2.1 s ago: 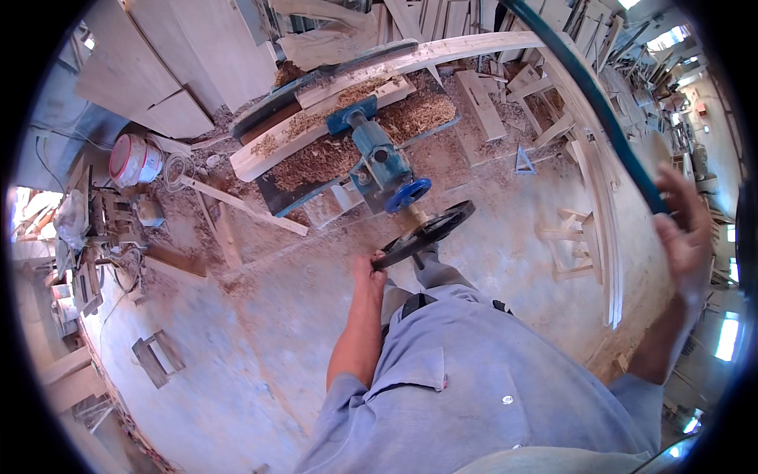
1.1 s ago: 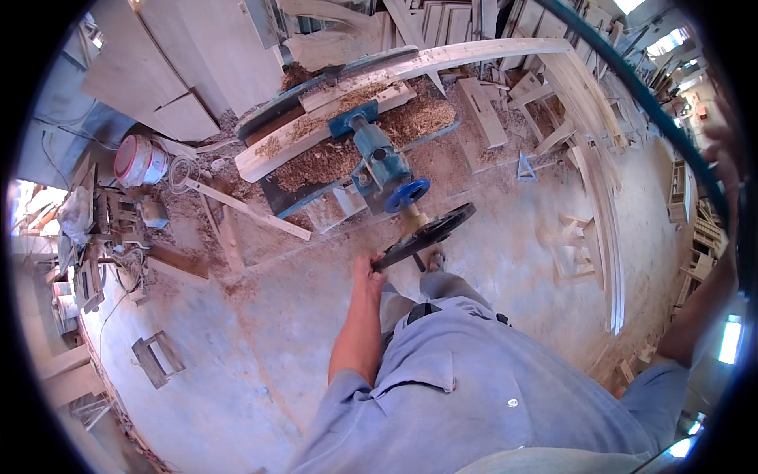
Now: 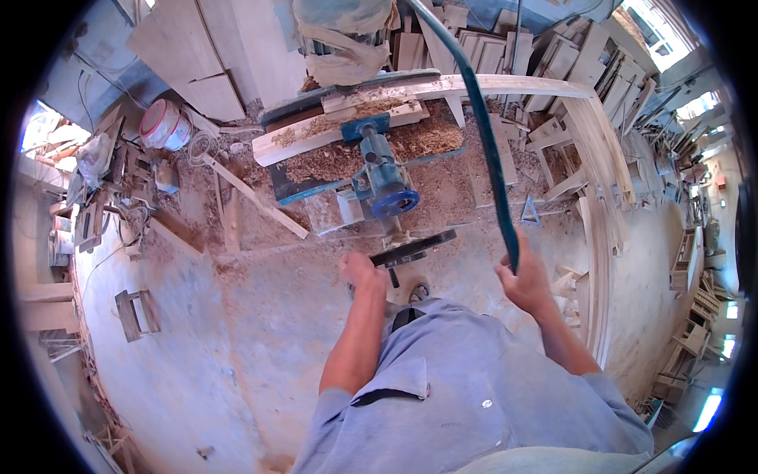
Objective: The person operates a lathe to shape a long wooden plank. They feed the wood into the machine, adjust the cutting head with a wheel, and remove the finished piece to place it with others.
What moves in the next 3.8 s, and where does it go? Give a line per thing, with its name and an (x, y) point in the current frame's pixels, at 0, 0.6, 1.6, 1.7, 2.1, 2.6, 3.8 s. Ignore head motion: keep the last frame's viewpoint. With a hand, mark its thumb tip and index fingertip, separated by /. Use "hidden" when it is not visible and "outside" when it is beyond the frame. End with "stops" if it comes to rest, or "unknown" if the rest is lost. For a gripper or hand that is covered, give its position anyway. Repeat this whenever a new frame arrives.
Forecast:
long teal lever bar: (482, 116) (501, 124) (478, 125) (480, 124) (468, 123) (463, 132) outside
large black handwheel: (409, 250) (409, 255) (409, 256) (409, 257) (399, 250) (395, 246) (362, 279)
left hand: (357, 254)/(356, 249) (351, 261)/(352, 259) (356, 263)/(351, 266) (358, 263)/(353, 265) (352, 262)/(353, 262) (346, 256)/(346, 256) (320, 274)/(322, 277)
right hand: (506, 268)/(519, 226) (522, 265)/(536, 221) (490, 254)/(498, 230) (492, 254)/(499, 231) (485, 251)/(492, 231) (480, 254)/(489, 229) (509, 217)/(503, 212)

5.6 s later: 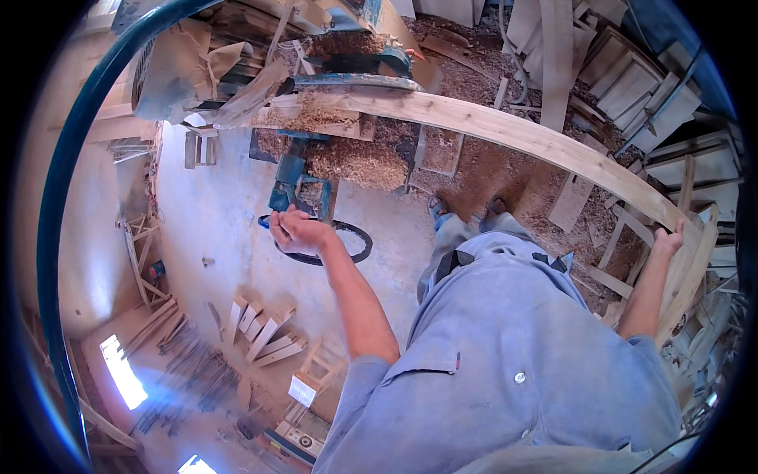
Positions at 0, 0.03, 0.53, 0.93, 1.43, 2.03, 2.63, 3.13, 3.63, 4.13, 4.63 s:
long curved wooden plank: (474, 118) (472, 119) (394, 105) (387, 104) (374, 101) (332, 93) (332, 93) (332, 93) (332, 93) (345, 85) (327, 89)
short dark clamp handle: (284, 209) (284, 209) (284, 206) (284, 207) (262, 196) (268, 184) (272, 166) (265, 181) (270, 186) (287, 201) (337, 202)
left hand: (284, 216)/(281, 208) (284, 216)/(281, 208) (291, 211)/(285, 205) (290, 211)/(284, 205) (224, 199)/(227, 196) (224, 184)/(225, 179) (242, 181)/(237, 159) (231, 195)/(234, 171) (236, 140)/(241, 129) (256, 79)/(258, 82) (258, 78)/(260, 83)
right hand: (681, 219)/(676, 213) (677, 216)/(673, 209) (570, 145)/(568, 145) (559, 138)/(557, 140) (526, 127)/(525, 130) (487, 148)/(486, 144) (306, 253)/(309, 247) (236, 212)/(234, 195) (227, 192)/(240, 199) (240, 189)/(244, 192) (313, 214)/(319, 205)

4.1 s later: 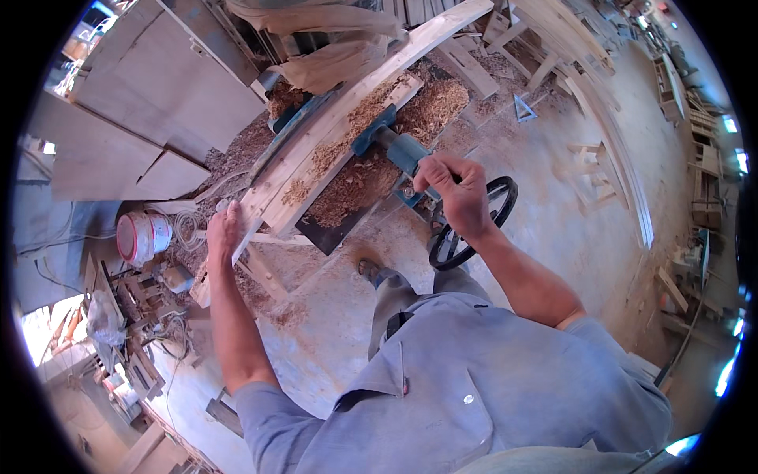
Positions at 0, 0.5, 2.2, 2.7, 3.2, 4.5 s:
long teal lever bar: hidden hidden hidden hidden (687, 91) (541, 105)
short dark clamp handle: (443, 175) (457, 148) (409, 175) stops
left hand: (234, 204)/(234, 218) (237, 199)/(238, 216) (420, 265)/(431, 262) (420, 253)/(418, 250) (422, 255)/(419, 255) (424, 256)/(422, 256)
right hand: (425, 164)/(421, 183) (492, 103)/(483, 100) (507, 62)/(473, 62) unknown

